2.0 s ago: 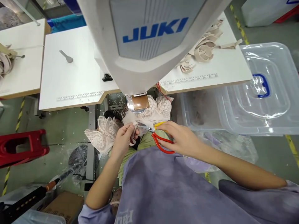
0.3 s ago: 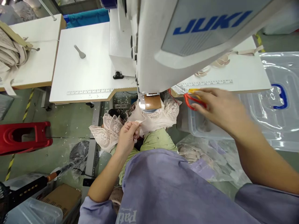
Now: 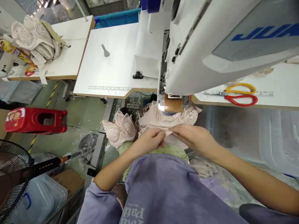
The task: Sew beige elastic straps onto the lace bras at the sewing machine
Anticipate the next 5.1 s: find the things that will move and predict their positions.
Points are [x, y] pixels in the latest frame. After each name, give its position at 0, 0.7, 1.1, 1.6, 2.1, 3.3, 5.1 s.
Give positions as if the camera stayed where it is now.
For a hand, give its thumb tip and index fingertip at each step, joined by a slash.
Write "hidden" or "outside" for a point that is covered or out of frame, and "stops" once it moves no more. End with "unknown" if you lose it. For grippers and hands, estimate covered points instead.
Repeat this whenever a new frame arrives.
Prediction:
beige lace bra: [166, 124] [183, 131] [167, 112] [168, 109] [166, 109] [170, 109] [189, 124]
right hand: [175, 134]/[170, 132] [198, 118]/[186, 121] [186, 95]/[186, 88] [186, 87]/[180, 89] [184, 80]/[181, 84] [184, 78]/[181, 79] [204, 121]/[194, 124]

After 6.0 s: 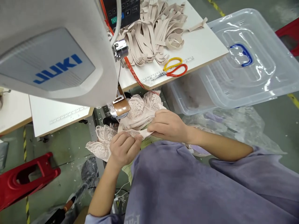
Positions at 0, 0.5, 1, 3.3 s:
beige lace bra: [138, 124] [142, 143] [134, 119] [102, 151]
right hand: [148, 130]/[149, 133] [141, 141]/[137, 143] [197, 84]/[194, 87] unknown

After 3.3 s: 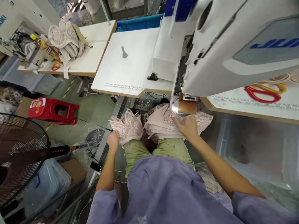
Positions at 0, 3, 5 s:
beige lace bra: [128, 128] [134, 118] [134, 118]
beige lace bra: hidden [264, 167] [197, 128]
beige elastic strap: hidden [264, 158] [191, 138]

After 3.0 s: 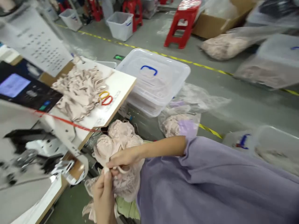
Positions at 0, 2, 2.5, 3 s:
beige lace bra: [124, 174] [83, 209] [82, 208] [87, 186]
beige elastic strap: [119, 169] outside outside hidden

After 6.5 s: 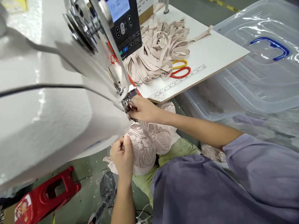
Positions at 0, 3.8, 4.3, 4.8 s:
beige lace bra: [143, 146] [164, 161] [156, 157] [156, 158]
beige elastic strap: [144, 129] [154, 158] [147, 149] [145, 149]
left hand: [126, 137]/[129, 147] [148, 152]/[148, 149] [142, 154]/[145, 153] [145, 156]/[147, 155]
right hand: [128, 113]/[129, 112] [158, 164]/[155, 164] [150, 147]/[149, 148] [150, 151]/[153, 157]

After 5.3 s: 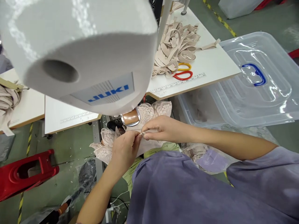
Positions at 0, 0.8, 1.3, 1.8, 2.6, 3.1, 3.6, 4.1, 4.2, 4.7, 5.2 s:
beige lace bra: [149, 140] [144, 130] [142, 129] [146, 123] [146, 123] [144, 126] [149, 132] [127, 159] [129, 158] [139, 143] [140, 141]
beige elastic strap: [142, 132] [134, 117] [136, 117] hidden hidden hidden [139, 121] [108, 147] [114, 143] [132, 139] [130, 138]
left hand: [139, 134]/[139, 138] [123, 130]/[130, 119] [123, 127]/[130, 119] [128, 124]/[130, 116] [125, 126]/[129, 115] [122, 126]/[126, 116] [136, 136]/[138, 138] [107, 155]/[112, 157] [112, 151]/[116, 152] [129, 138]/[132, 140] [128, 141]/[132, 141]
right hand: [145, 137]/[142, 138] [134, 116]/[134, 117] [139, 122]/[137, 107] unknown

